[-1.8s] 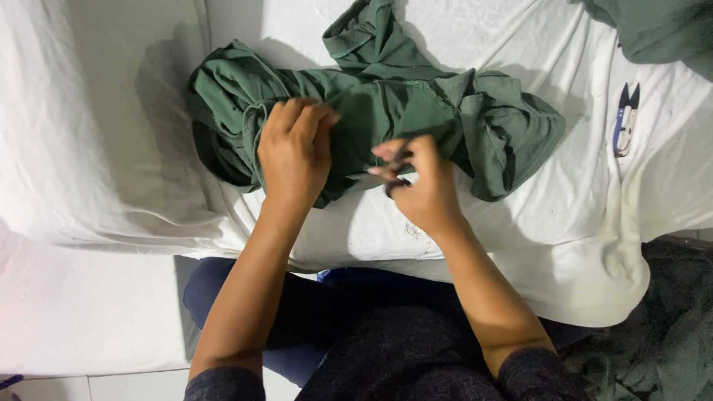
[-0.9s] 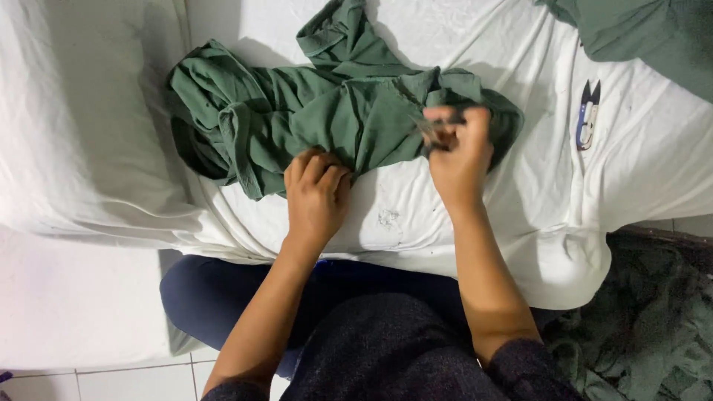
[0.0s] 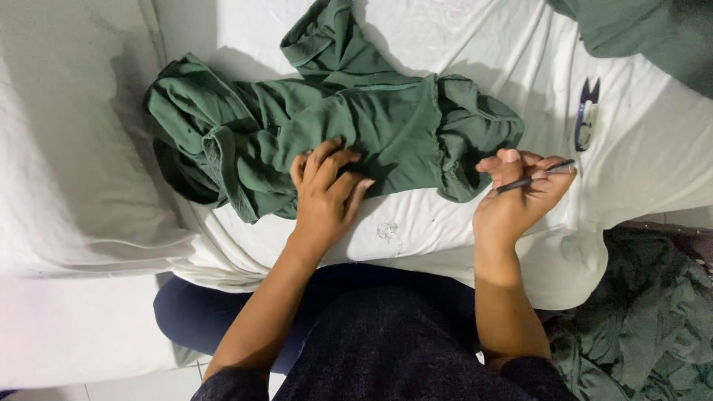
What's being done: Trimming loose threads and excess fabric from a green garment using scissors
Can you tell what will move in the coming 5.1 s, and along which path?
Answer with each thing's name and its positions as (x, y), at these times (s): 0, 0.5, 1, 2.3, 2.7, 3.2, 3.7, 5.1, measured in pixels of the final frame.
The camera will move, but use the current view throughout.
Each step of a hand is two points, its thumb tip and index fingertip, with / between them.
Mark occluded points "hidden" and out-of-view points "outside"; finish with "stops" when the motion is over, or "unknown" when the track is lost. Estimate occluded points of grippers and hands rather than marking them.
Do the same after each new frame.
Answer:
green garment: (334, 125) (319, 130) (325, 132) (328, 137) (317, 136) (295, 153) (319, 138) (320, 132)
black-handled scissors: (537, 176) (472, 133) (406, 190) (386, 195) (377, 198) (295, 106) (345, 200) (317, 174)
left hand: (373, 176)/(360, 184) (352, 188)/(352, 173) (332, 191)/(325, 188) (329, 238)/(323, 239) (284, 199)/(276, 196) (258, 187)/(258, 184) (259, 191)/(257, 197) (250, 178)/(200, 168)
right hand: (514, 149)/(541, 166) (439, 113)/(465, 116) (384, 181)/(404, 173) (372, 194)/(381, 187) (350, 193)/(360, 189) (276, 114)/(297, 97) (333, 204)/(340, 187) (318, 175)/(328, 160)

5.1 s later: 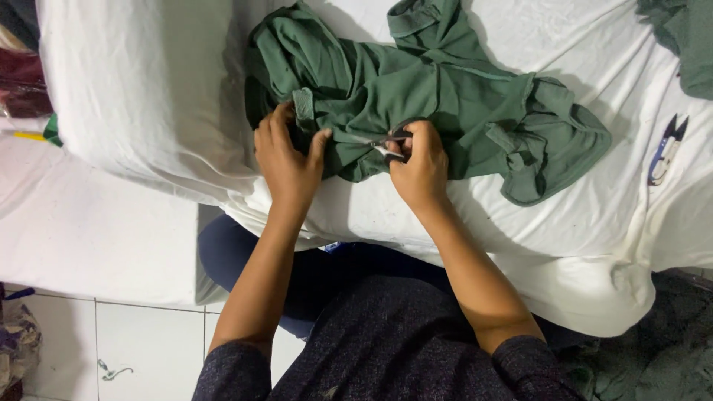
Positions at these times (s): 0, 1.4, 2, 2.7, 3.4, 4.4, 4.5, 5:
green garment: (407, 100) (402, 96) (401, 91) (398, 98) (394, 44) (410, 97) (408, 97) (406, 89)
black-handled scissors: (388, 143) (476, 142) (365, 159) (467, 150) hidden (498, 140) (513, 129) (386, 173)
left hand: (330, 129)/(290, 106) (331, 159)/(318, 136) (331, 157)/(316, 146) (331, 163)/(328, 143) (227, 51)/outside (338, 122)/(327, 96) (352, 116)/(337, 92) (363, 154)/(375, 149)
right hand: (387, 144)/(404, 130) (456, 139)/(484, 106) (360, 153)/(373, 141) (470, 155)/(489, 141) unknown

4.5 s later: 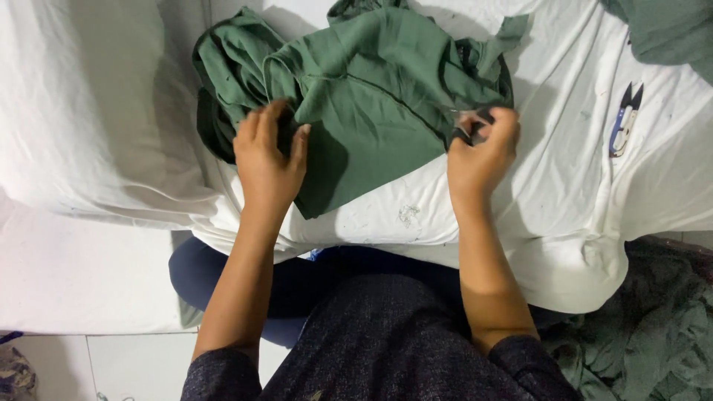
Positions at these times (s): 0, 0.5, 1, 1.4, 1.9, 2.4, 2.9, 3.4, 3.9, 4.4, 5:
green garment: (356, 100) (353, 93) (350, 94) (346, 94) (345, 92) (343, 94) (346, 92) (354, 88) (359, 93) (353, 45) (344, 85)
black-handled scissors: (468, 120) (347, 178) (399, 175) (396, 178) (358, 182) (377, 179) (372, 179) (374, 192) (455, 131) outside (498, 127)
left hand: (302, 126)/(282, 104) (316, 164)/(330, 158) (325, 172)/(313, 147) (325, 171)/(325, 164) (331, 177)/(336, 172) (337, 181)/(338, 175) (335, 184)/(343, 181) (317, 176)/(317, 158) (259, 101)/(262, 78) unknown
right hand: (469, 124)/(487, 114) (337, 186)/(356, 165) (372, 175)/(404, 161) (368, 178)/(400, 161) (338, 176)/(365, 163) (349, 172)/(378, 166) (347, 171)/(369, 164) (368, 191)/(380, 178) (461, 140)/(477, 119) outside/(670, 13) (495, 147)/(520, 131)

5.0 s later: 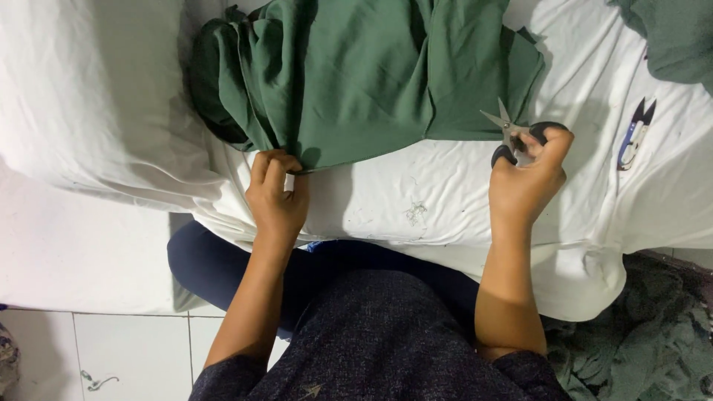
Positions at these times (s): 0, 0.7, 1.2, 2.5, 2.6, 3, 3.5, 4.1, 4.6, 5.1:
green garment: (362, 78) (361, 81) (367, 90) (369, 70) (370, 68) (368, 85) (366, 83) (362, 92) stops
black-handled scissors: (513, 131) (428, 189) (480, 175) (314, 105) (320, 100) (394, 193) (367, 180) (402, 175) (399, 170) (400, 177)
left hand: (294, 164)/(297, 172) (318, 169)/(321, 160) (315, 173)/(309, 167) (230, 168)/(235, 150) (227, 168)/(233, 143) (243, 170)/(250, 129) (269, 170)/(296, 137) (287, 164)/(253, 120) (336, 174)/(322, 133) (350, 176)/(332, 141)
right hand: (507, 151)/(536, 137) (414, 169)/(433, 165) (467, 159)/(497, 164) (337, 111)/(337, 97) (341, 106)/(341, 92) (374, 214)/(381, 191) (342, 184)/(367, 170) (377, 171)/(406, 158) (361, 173)/(393, 158) (365, 177)/(396, 162)

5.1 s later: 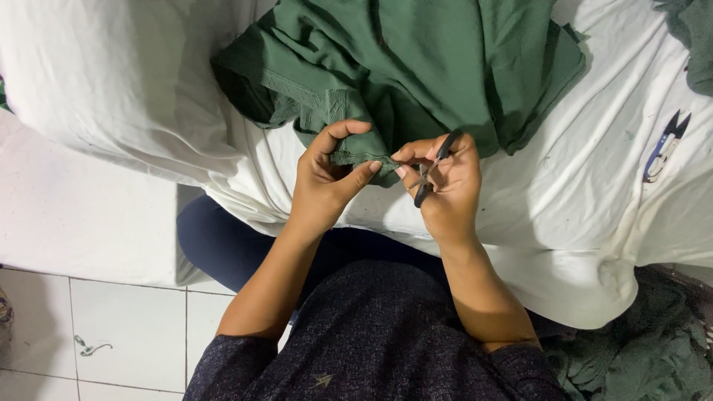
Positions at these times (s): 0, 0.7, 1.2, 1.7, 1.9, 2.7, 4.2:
black-handled scissors: (431, 169) (454, 149) (469, 147) (477, 149) (470, 147) (416, 185) (502, 125)
left hand: (379, 164)/(364, 125) (372, 164)/(362, 134) (363, 174)/(367, 134) (360, 167)/(363, 139) (356, 165)/(359, 141) (389, 177)/(389, 161) (352, 84)/(337, 83)
right hand: (395, 165)/(430, 154) (405, 158)/(437, 144) (418, 155)/(450, 143) (429, 152)/(460, 143) (425, 156)/(456, 143) (387, 183)/(424, 168) (479, 134)/(519, 121)

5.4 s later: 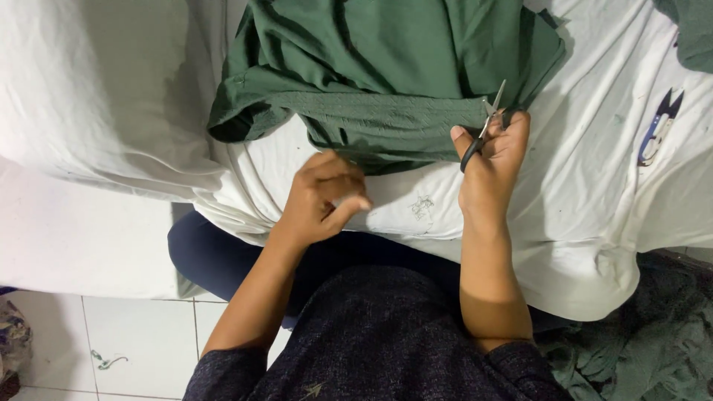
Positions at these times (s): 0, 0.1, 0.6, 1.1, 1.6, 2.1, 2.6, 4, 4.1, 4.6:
green garment: (390, 76) (390, 77) (392, 74) (391, 71) (353, 29) (426, 82) (412, 68) (415, 78) (414, 77) (406, 78)
black-handled scissors: (488, 123) (487, 121) (495, 116) (458, 129) (544, 94) (663, 45) (404, 98) (401, 136) (390, 145) (359, 123)
left hand: (378, 194)/(367, 194) (373, 165)/(360, 159) (365, 172)/(362, 177) (268, 126)/(226, 72) (152, 64)/(93, 28) (251, 104)/(255, 130) (293, 122)/(289, 118) (276, 131)/(276, 136) (279, 130)/(282, 135) (244, 120)/(246, 111)
right hand: (457, 127)/(494, 121) (456, 126)/(493, 122) (459, 122)/(500, 118) (425, 148)/(471, 116) outside (605, 33)/(659, 31) (423, 108)/(428, 86) (376, 166)/(393, 137) (367, 167)/(380, 149) (356, 135)/(357, 132)

